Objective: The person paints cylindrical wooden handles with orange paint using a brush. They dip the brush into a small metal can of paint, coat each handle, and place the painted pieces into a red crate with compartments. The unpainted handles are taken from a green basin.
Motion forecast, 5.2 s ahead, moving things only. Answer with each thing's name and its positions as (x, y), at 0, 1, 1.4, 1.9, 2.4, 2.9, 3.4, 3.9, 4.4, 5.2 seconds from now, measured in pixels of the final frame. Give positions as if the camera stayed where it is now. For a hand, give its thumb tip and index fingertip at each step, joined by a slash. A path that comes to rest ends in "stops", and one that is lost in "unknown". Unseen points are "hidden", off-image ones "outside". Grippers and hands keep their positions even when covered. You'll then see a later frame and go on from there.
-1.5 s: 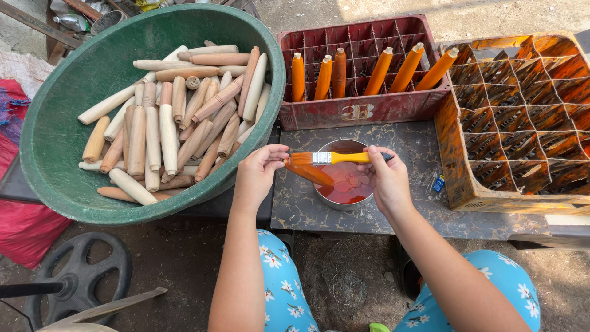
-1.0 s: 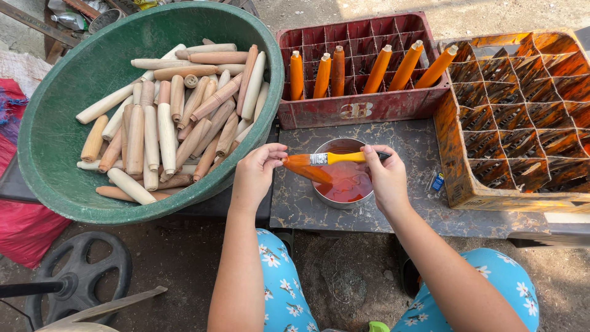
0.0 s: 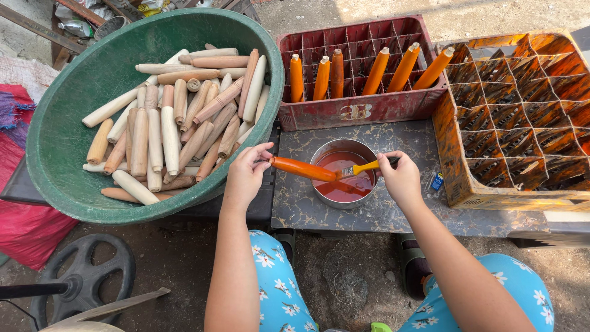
yellow-handled paintbrush: (361, 168) (372, 158) (361, 160) (338, 156) (338, 157) (363, 166) (363, 163) (367, 158) (330, 156) (338, 157)
left hand: (269, 164)/(271, 144) (269, 163)/(270, 152) (270, 163)/(271, 149) (275, 161)/(275, 148) (274, 162)/(273, 147) (268, 161)/(269, 146) (263, 163)/(265, 147) (265, 167)/(267, 135) (271, 168)/(269, 128) (275, 171)/(264, 127)
right hand: (379, 155)/(382, 160) (388, 149)/(392, 153) (376, 152)/(380, 153) (373, 150)/(367, 150) (371, 148)/(370, 148) (380, 154)/(385, 157) (386, 151)/(386, 154) (393, 146)/(395, 148) (361, 146)/(353, 151) (361, 142)/(365, 144)

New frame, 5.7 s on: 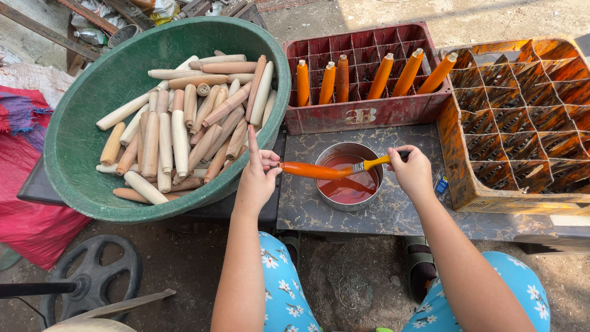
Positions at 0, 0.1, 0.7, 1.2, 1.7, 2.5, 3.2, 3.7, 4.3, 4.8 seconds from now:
yellow-handled paintbrush: (371, 163) (373, 164) (356, 157) (367, 167) (364, 167) (386, 161) (381, 165) (391, 142) (390, 166) (393, 163)
orange-painted wooden handle: (309, 171) (309, 171) (308, 172) (305, 172) (304, 173) (378, 172) (345, 166) (359, 148) (385, 72) (388, 61)
left hand: (279, 168)/(246, 128) (278, 167)/(242, 128) (278, 164)/(236, 135) (275, 163)/(232, 143) (276, 161)/(242, 133) (343, 170)/(351, 128) (331, 128)/(319, 118) (337, 108)/(322, 104) (364, 31)/(351, 23) (373, 30)/(364, 20)
right hand: (389, 150)/(395, 154) (389, 152)/(395, 156) (383, 148)/(384, 146) (384, 157)/(388, 158) (383, 156)/(386, 159) (406, 153)/(407, 153) (401, 153)/(402, 155) (432, 142)/(424, 141) (408, 158)/(408, 159) (406, 155)/(406, 154)

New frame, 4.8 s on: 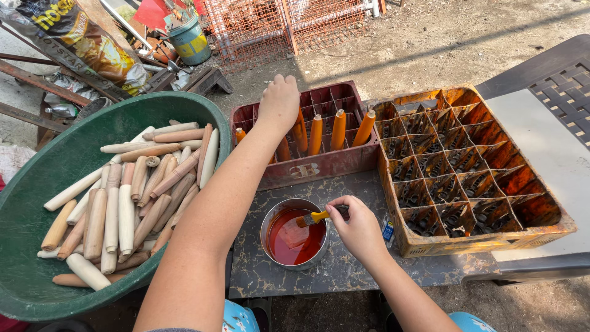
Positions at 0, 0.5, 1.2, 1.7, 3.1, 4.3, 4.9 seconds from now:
yellow-handled paintbrush: (319, 217) (320, 214) (321, 211) (311, 217) (307, 225) (327, 209) (329, 206)
orange-painted wooden handle: (300, 127) (304, 105) (309, 117) (301, 122) stops
cylindrical wooden handle: hidden hidden hidden hidden (244, 199) (256, 221) (265, 218)
left hand: (295, 95)/(287, 88) (291, 75)/(289, 66) (308, 98)/(302, 97) (186, 127)/(186, 123) (242, 228)/(239, 203) (224, 230)/(236, 226) (234, 233)/(245, 231)
right hand: (328, 209)/(331, 207) (328, 208)/(331, 206) (327, 205)/(331, 204) (320, 209)/(325, 206) (310, 218)/(317, 215) (350, 196)/(351, 198) (360, 197)/(358, 197)

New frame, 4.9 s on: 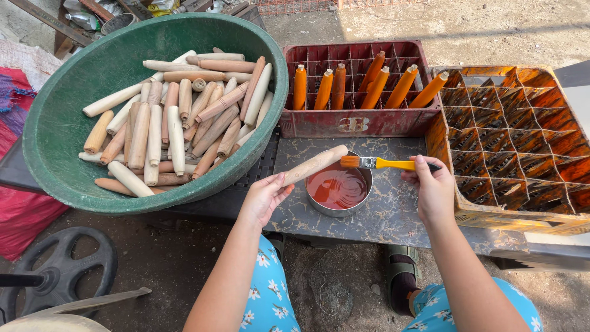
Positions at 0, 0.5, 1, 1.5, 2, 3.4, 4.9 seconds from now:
yellow-handled paintbrush: (384, 163) (388, 161) (380, 162) (376, 164) (373, 163) (368, 174) (368, 164)
left hand: (282, 174)/(290, 175) (286, 176)/(293, 177) (287, 174)/(293, 174) (294, 175)/(300, 174) (290, 177)/(296, 173) (283, 167)/(278, 160) (281, 166)/(279, 166)
right hand: (421, 158)/(416, 159) (412, 158)/(412, 158) (407, 160)/(406, 159) (400, 161)/(401, 160) (402, 160)/(401, 159) (380, 171)/(384, 170) (380, 169)/(387, 167)

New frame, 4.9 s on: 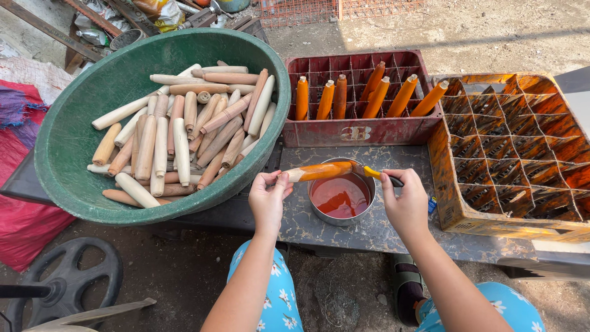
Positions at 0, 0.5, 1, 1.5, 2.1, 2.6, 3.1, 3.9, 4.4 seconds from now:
yellow-handled paintbrush: (371, 172) (355, 183) (366, 188) (369, 174) (366, 175) (369, 176) (368, 176) (379, 171) (374, 172)
cylindrical wooden handle: (319, 172) (317, 169) (312, 172) (325, 173) (331, 173) (326, 175) (332, 177) (311, 173) (308, 173)
left hand: (284, 174)/(282, 174) (281, 170)/(280, 176) (280, 175)/(278, 175) (307, 177)/(303, 176) (302, 176)/(299, 174) (296, 178)/(293, 173) (303, 179)/(303, 170) (282, 175)/(282, 166) (273, 174)/(273, 166)
right hand: (382, 176)/(389, 174) (368, 191)/(372, 187) (374, 187)/(379, 184) (407, 171)/(398, 172) (397, 171)/(396, 171) (403, 171)/(401, 172) (400, 170)/(398, 171) (402, 166)/(403, 168) (403, 167)/(398, 169)

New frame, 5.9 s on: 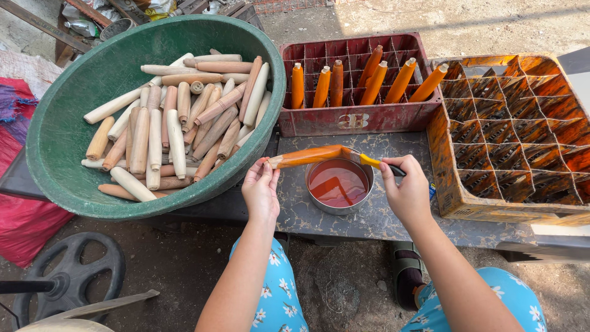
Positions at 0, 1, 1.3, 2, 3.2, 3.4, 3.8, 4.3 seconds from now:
yellow-handled paintbrush: (367, 160) (366, 165) (370, 149) (361, 151) (375, 159) (374, 159) (358, 176) (371, 152)
cylindrical wooden handle: (306, 157) (316, 151) (320, 153) (331, 156) (317, 152) (318, 153) (314, 161) (317, 158)
left hand: (267, 165)/(266, 160) (283, 142)/(281, 132) (290, 148)/(289, 140) (300, 150)/(298, 143) (281, 148)/(281, 140) (282, 148)/(282, 142) (287, 151)/(287, 147) (293, 147)/(287, 144)
right hand: (381, 165)/(386, 162) (380, 162)/(386, 161) (402, 144)/(400, 146) (401, 147)/(396, 149) (401, 149)/(401, 153) (399, 149)/(400, 153) (364, 169)/(371, 169) (407, 147)/(398, 151)

